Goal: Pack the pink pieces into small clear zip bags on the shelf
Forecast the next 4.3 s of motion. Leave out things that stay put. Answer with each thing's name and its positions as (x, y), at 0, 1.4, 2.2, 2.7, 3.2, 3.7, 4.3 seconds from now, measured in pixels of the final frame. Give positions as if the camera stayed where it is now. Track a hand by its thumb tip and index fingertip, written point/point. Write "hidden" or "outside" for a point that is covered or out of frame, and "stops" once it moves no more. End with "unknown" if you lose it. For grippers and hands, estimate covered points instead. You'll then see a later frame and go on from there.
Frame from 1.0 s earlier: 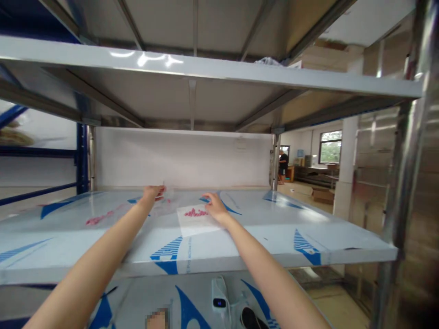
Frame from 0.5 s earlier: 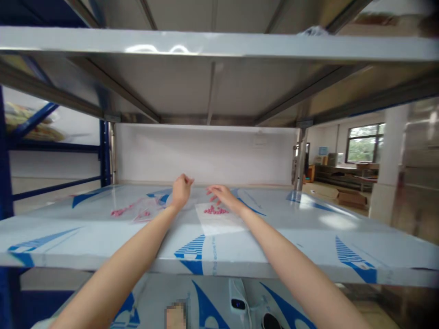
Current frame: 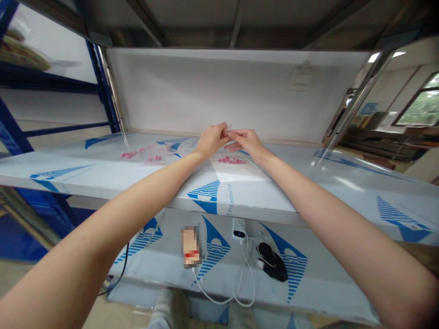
small clear zip bag: (229, 140) (232, 145) (233, 141) (225, 140) (225, 144) (223, 146) (222, 148)
left hand: (229, 137)/(226, 138) (231, 135)/(228, 141) (232, 137)/(231, 142) (217, 129)/(218, 137) (219, 140)/(216, 142) (216, 140)/(214, 142) (215, 137)/(215, 138)
right hand: (225, 132)/(222, 136) (231, 135)/(227, 142) (231, 138)/(229, 128) (239, 140)/(231, 129) (235, 149)/(227, 139) (237, 147)/(233, 144) (234, 152)/(231, 151)

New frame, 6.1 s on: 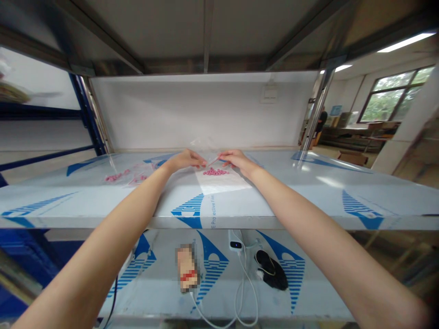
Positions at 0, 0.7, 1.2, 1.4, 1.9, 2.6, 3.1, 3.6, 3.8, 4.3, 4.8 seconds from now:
small clear zip bag: (205, 154) (208, 145) (208, 134) (208, 133) (211, 134) (209, 144) (208, 148) (208, 151) (208, 147) (205, 140) (174, 163)
left hand: (207, 163)/(207, 164) (201, 158)/(200, 161) (207, 148)/(203, 152) (207, 147)/(202, 151) (211, 148)/(207, 151) (210, 153)/(208, 155) (211, 155)/(209, 158) (210, 156)/(209, 160) (210, 153)/(207, 156) (206, 151)/(207, 151) (177, 153)/(177, 153)
right hand: (220, 158)/(217, 157) (218, 152)/(217, 154) (218, 149)/(218, 150) (218, 147)/(217, 147) (214, 150)/(215, 150) (213, 153)/(214, 156) (212, 154)/(213, 153) (212, 157)/(215, 157) (213, 153)/(214, 155) (213, 154)/(212, 157) (213, 151)/(208, 158)

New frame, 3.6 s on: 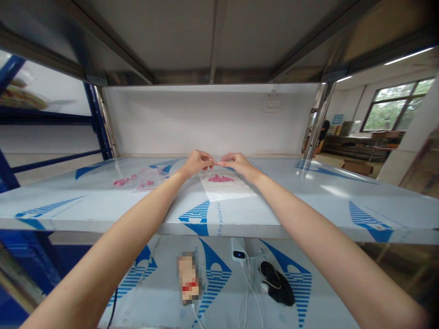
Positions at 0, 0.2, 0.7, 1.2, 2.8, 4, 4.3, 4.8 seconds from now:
small clear zip bag: (215, 158) (215, 155) (213, 148) (181, 169) stops
small clear zip bag: (126, 180) (126, 180) (126, 180) (126, 180) hidden (219, 164) stops
left hand: (216, 163)/(214, 167) (215, 160)/(212, 163) (212, 158)/(212, 158) (183, 159)/(182, 159) unknown
right hand: (218, 164)/(220, 164) (219, 160)/(219, 162) (218, 162)/(217, 164) (218, 158)/(213, 165) (217, 168)/(213, 171) (217, 159)/(215, 162) stops

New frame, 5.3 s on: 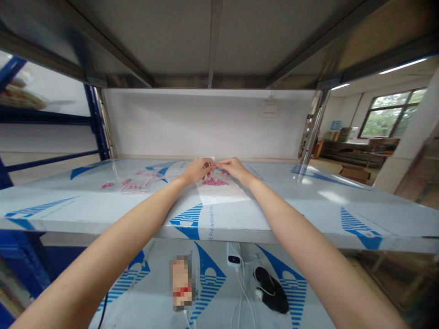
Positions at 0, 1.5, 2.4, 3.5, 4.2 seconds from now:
left hand: (216, 167)/(214, 172) (208, 156)/(206, 156) (200, 163)/(199, 166) (202, 160)/(198, 162) (204, 162)/(203, 161)
right hand: (216, 165)/(212, 167) (221, 166)/(214, 159) (217, 169)/(212, 166) (220, 169)/(219, 172) (221, 173)/(219, 175)

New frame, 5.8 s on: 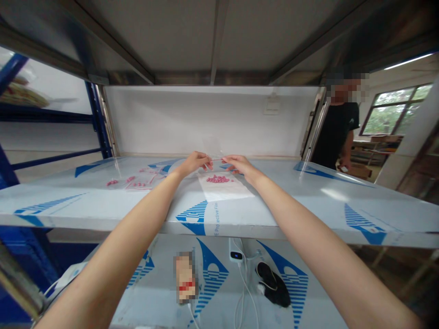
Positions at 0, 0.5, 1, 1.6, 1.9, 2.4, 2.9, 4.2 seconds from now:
small clear zip bag: (217, 154) (217, 150) (216, 146) (211, 144) (215, 145) (212, 150) (211, 162) (184, 171)
left hand: (211, 160)/(212, 166) (212, 159)/(211, 164) (211, 157)/(210, 161) (214, 158)/(214, 160) (216, 158)/(215, 161) (219, 163)/(215, 166) (214, 161)/(210, 165) (160, 174)/(152, 165)

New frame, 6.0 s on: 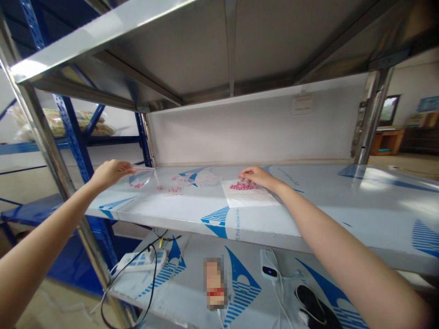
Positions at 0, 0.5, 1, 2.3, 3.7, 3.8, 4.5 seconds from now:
small clear zip bag: (140, 178) (181, 169) (240, 159) (239, 176) (241, 174) (242, 174) (238, 169)
left hand: (136, 171)/(132, 173) (183, 157)/(181, 164) (242, 157)/(234, 143) (239, 170)/(234, 175) (238, 168)/(235, 171) (240, 169)/(235, 172) (226, 160)/(229, 167)
right hand: (242, 176)/(239, 179) (236, 169)/(233, 169) (241, 165)/(239, 166) (239, 166)/(236, 173) (246, 169)/(243, 170) (243, 170)/(241, 170) (241, 166)/(238, 166)

